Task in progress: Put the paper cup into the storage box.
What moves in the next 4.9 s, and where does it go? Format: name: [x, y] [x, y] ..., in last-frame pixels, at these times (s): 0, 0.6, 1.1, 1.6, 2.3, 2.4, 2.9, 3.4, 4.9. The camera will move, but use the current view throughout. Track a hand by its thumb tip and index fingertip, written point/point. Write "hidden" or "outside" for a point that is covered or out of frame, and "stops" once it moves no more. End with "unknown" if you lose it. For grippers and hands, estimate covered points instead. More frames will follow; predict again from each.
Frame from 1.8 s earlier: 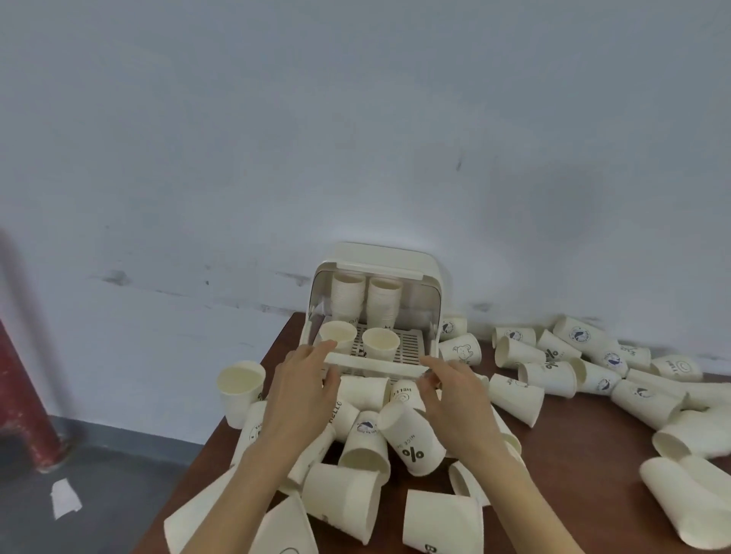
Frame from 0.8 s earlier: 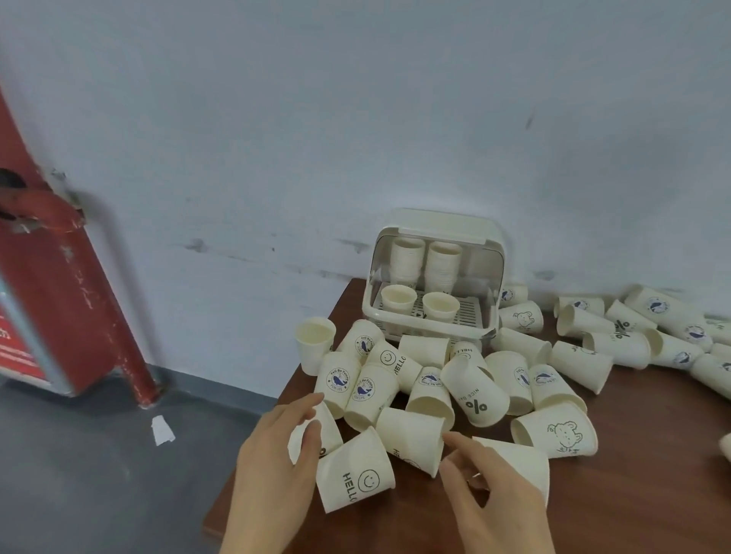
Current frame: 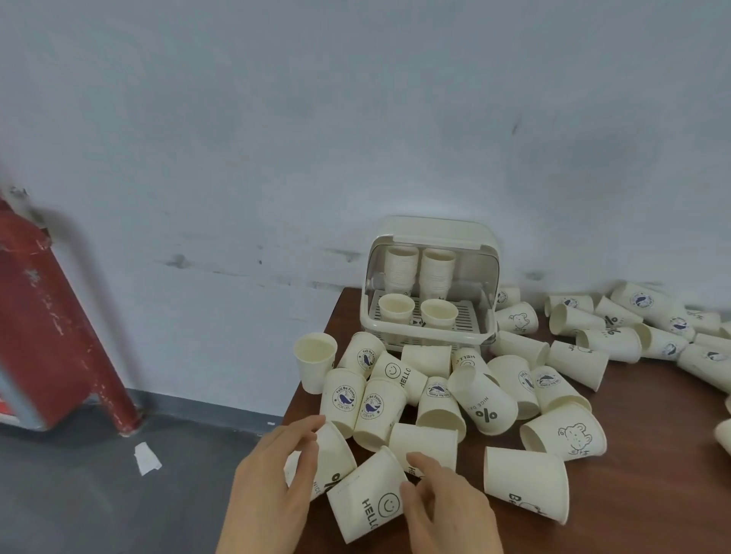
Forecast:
white paper cup with percent print: [327, 459] [343, 460] [343, 462] [329, 478] [381, 361] [390, 345] [393, 280] [391, 269] [397, 292]
white paper cup with HELLO smiley: [369, 496] [368, 494] [365, 491] [393, 478] [457, 362] [462, 341] [451, 279] [448, 281] [437, 312]
left hand: [316, 444]/[334, 422] [334, 431]/[349, 411] [336, 450]/[360, 412] [314, 459]/[329, 443] [363, 360]/[367, 361] [377, 344]/[378, 345] [383, 280]/[384, 280] [379, 261]/[379, 263] [388, 288]/[392, 292]
right hand: [396, 465]/[399, 428] [383, 472]/[389, 460] [382, 470]/[383, 490] [413, 463]/[418, 484] [470, 375]/[462, 379] [473, 352]/[465, 352] [456, 283]/[452, 289] [452, 278]/[450, 288] [454, 324]/[447, 325]

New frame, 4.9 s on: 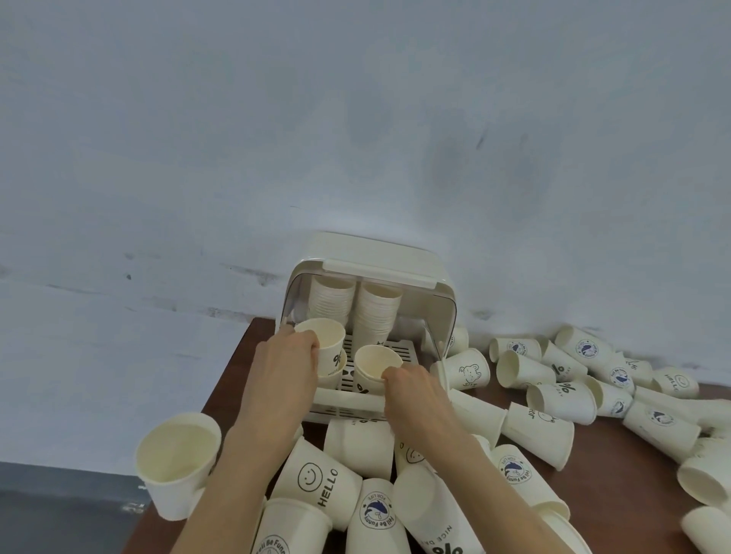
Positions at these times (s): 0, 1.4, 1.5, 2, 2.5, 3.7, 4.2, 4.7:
white paper cup with small black print: [539, 434] [539, 434] [539, 434] [539, 434] [539, 434] [538, 424] [569, 425] [583, 375]
left hand: [311, 339]/[317, 343] [427, 392]/[421, 361] [458, 405]/[452, 371] [643, 498]/[637, 451] outside [569, 476]/[563, 454] [609, 457]/[590, 448] [621, 403]/[635, 417]
right hand: [400, 390]/[390, 391] [540, 428]/[516, 393] [563, 444]/[540, 407] [730, 530]/[689, 484] outside outside/[724, 541] [700, 511]/[671, 487] [599, 398]/[602, 376]

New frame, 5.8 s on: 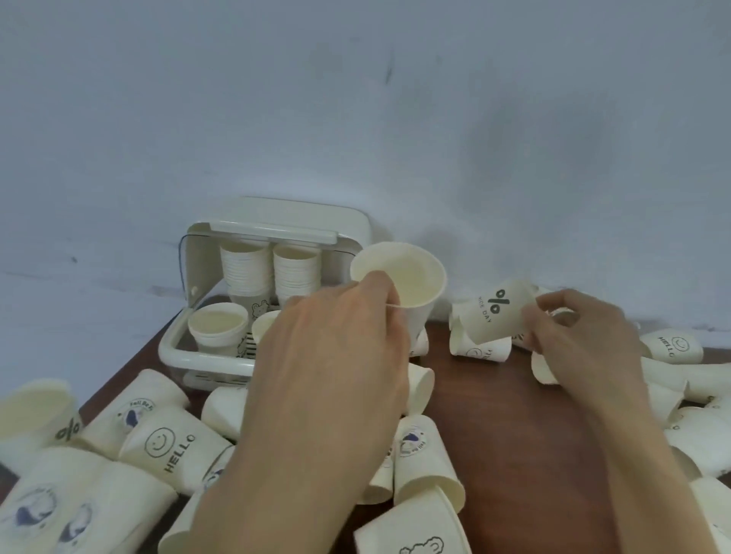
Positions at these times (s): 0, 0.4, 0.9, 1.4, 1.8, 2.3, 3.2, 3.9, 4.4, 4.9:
white paper cup with small black print: [402, 288] [203, 253] [189, 264] [217, 288] [222, 311] [229, 321] [233, 319] [225, 319] stops
white paper cup with percent NICE DAY print: [499, 312] [345, 278] [285, 278] [279, 303] [280, 309] [277, 316] [276, 328] stops
left hand: [403, 286]/[402, 299] [184, 257]/[195, 272] [162, 287]/[176, 290] [194, 302]/[203, 306] [196, 318]/[201, 317] [199, 335]/[213, 329] [210, 318]/[215, 318] [232, 299]/[242, 308] [275, 362]/[292, 350] [406, 533]/[421, 465]
right hand: [529, 304]/[524, 308] [380, 271]/[378, 277] [290, 290]/[291, 282] [278, 318]/[280, 302] [279, 323]/[281, 307] [268, 338]/[270, 315] [268, 352]/[274, 339] [289, 322]/[293, 306] [352, 398]/[354, 357] outside/[524, 478]

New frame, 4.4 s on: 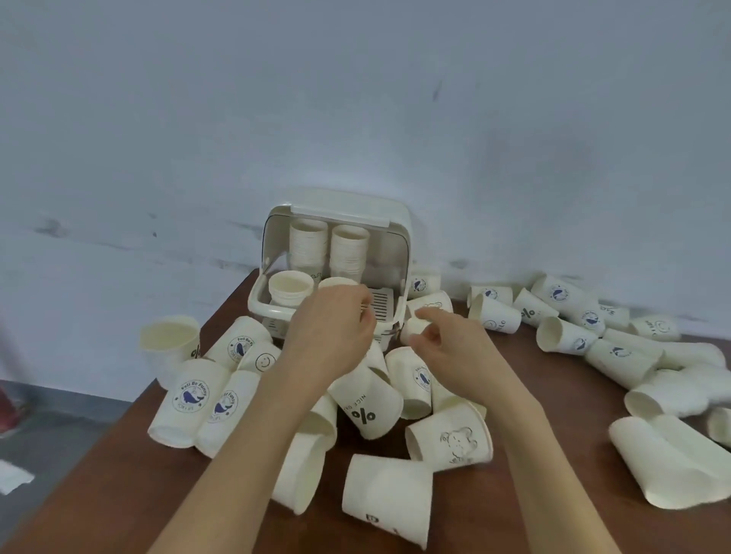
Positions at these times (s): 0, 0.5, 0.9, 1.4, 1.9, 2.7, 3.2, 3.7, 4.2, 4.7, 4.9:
white paper cup with smiley print: [298, 473] [298, 473] [298, 473] [298, 473] [298, 473] [273, 451] [312, 479] [299, 384] [282, 300] [260, 238] [261, 235]
white paper cup with black lettering: [388, 497] [388, 497] [388, 497] [388, 497] [383, 481] [373, 480] [371, 443] [388, 346] [352, 275] [350, 256] [346, 257]
left hand: [366, 300]/[372, 296] [466, 378]/[470, 353] [516, 411]/[514, 390] [468, 446]/[473, 420] [335, 484]/[352, 467] [272, 521]/[298, 466] [268, 516]/[281, 501] [275, 400]/[281, 407] [270, 322]/[271, 335] [258, 237]/[259, 251] [253, 234]/[258, 246]
right hand: [413, 330]/[411, 306] [538, 410]/[531, 373] [620, 445]/[608, 403] [532, 507]/[514, 463] [421, 513]/[429, 531] [402, 501]/[394, 518] [398, 474]/[388, 474] [411, 359]/[403, 353] [372, 266]/[367, 267] [364, 247]/[361, 251] [353, 254]/[349, 255]

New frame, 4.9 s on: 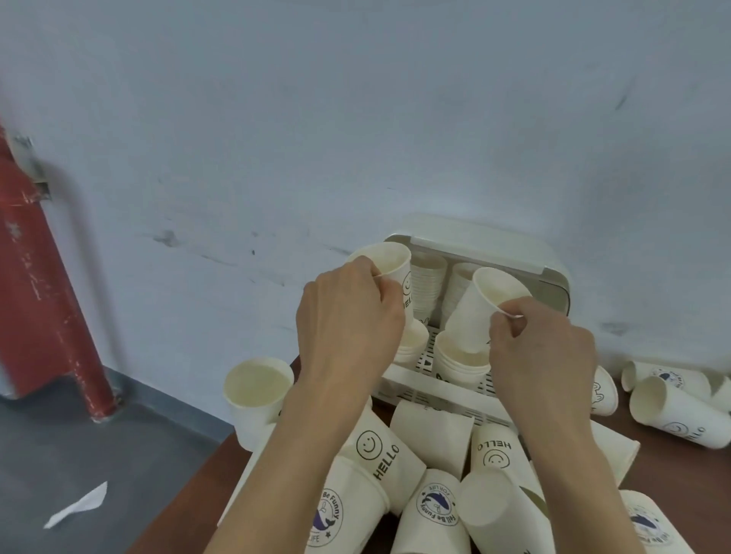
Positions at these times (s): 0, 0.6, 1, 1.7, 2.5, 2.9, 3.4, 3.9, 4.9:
white paper cup with smiley print: [387, 272] [406, 280] [410, 290] [410, 319] [400, 329] stops
white paper cup with black lettering: [483, 308] [471, 331] [461, 345] [454, 347] stops
left hand: [380, 272]/[381, 286] [399, 278]/[397, 293] [401, 294]/[399, 301] [389, 311]/[391, 323] [384, 330]/[382, 339] [414, 324]/[417, 310] [512, 420]/[509, 379] outside outside
right hand: [504, 310]/[495, 309] [492, 337]/[481, 329] [470, 364]/[471, 362] [467, 361]/[476, 376] [453, 367]/[468, 360] [475, 356]/[484, 360] [598, 465]/[587, 424] outside outside

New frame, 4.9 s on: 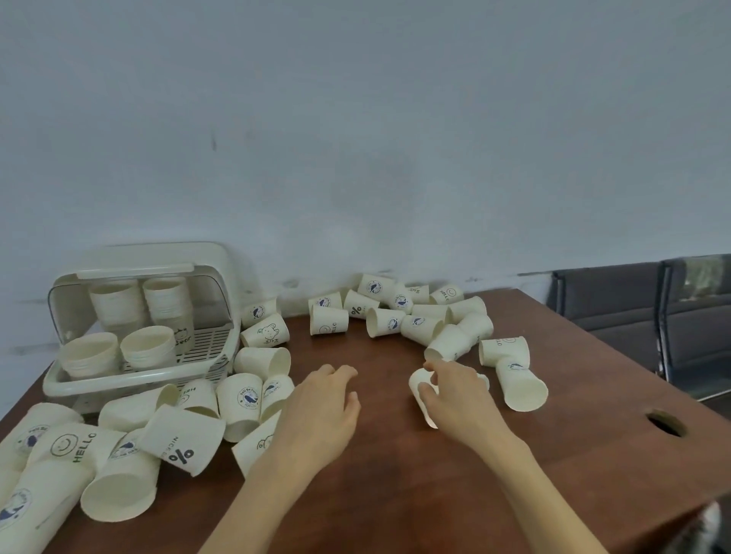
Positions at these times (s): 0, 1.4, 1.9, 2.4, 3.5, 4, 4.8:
white paper cup with HELLO print: [449, 345] [443, 346] [391, 314] [367, 303] [347, 306] [308, 305] [162, 291]
white paper cup with HELLO smiley print: [329, 320] [329, 320] [329, 320] [331, 319] [302, 316] [216, 312] [97, 300]
left hand: [358, 381]/[363, 358] [397, 379]/[400, 359] [364, 367]/[366, 350] [324, 324]/[319, 326] [290, 299]/[298, 300] [198, 298]/[207, 300] [57, 288]/[71, 293]
right hand: [425, 376]/[424, 362] [447, 331]/[454, 332] [400, 304]/[397, 307] [374, 298]/[371, 297] [354, 294]/[348, 295] [308, 300]/[301, 300] [166, 286]/[153, 290]

